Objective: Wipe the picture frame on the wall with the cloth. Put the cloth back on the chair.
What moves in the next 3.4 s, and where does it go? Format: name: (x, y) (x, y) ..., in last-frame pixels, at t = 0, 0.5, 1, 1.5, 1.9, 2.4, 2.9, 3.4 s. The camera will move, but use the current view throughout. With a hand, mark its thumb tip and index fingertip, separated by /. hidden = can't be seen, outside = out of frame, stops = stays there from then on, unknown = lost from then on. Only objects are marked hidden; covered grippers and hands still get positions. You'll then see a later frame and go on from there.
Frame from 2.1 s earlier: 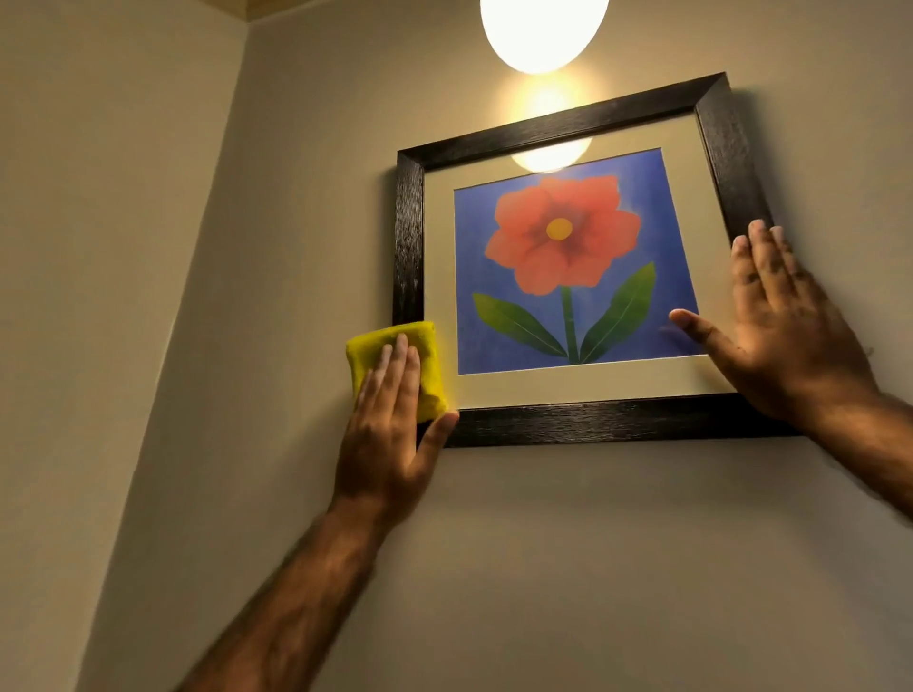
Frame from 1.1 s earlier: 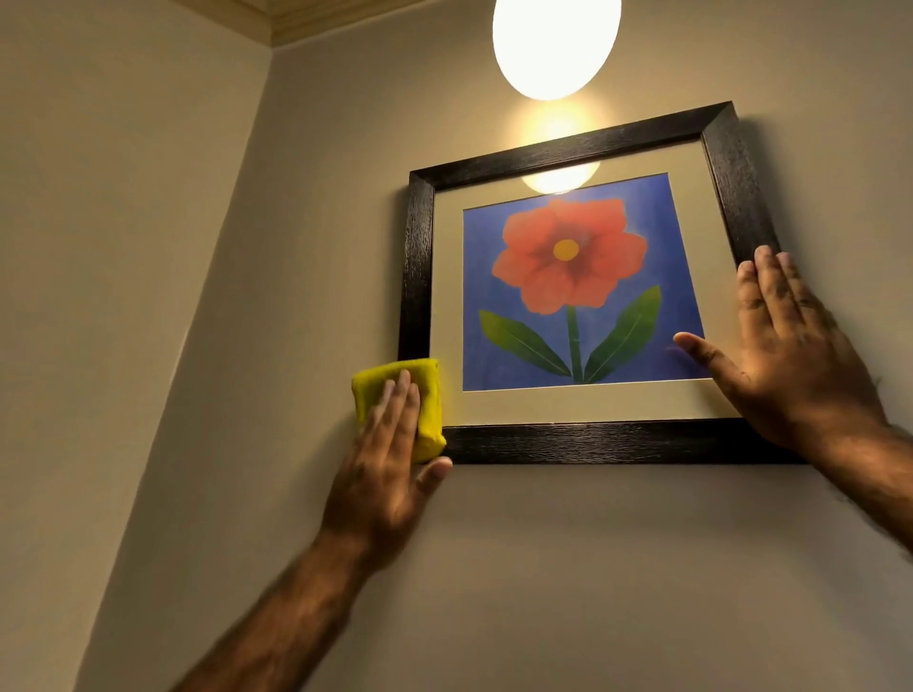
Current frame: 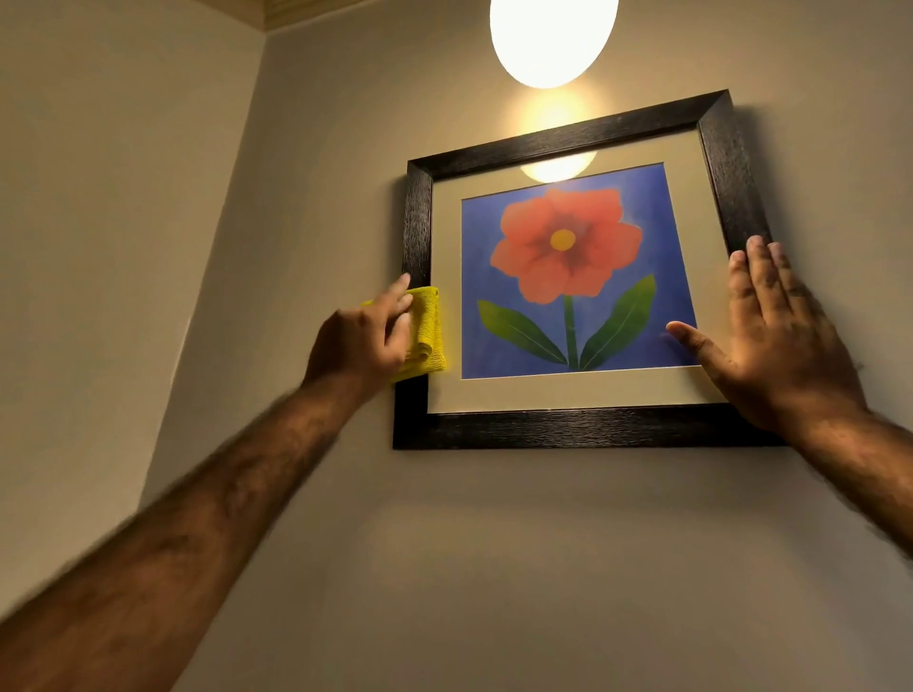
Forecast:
folded yellow cloth: (409, 332) (406, 335) (362, 352) (181, 487) outside hidden hidden hidden
left hand: (404, 314)/(407, 277) (395, 310)/(384, 279) (334, 330)/(329, 318) (139, 471)/(143, 454) outside unknown
right hand: (680, 324)/(752, 253) (682, 324)/(753, 253) (551, 341)/(577, 266) (195, 490)/(214, 490) outside outside unknown

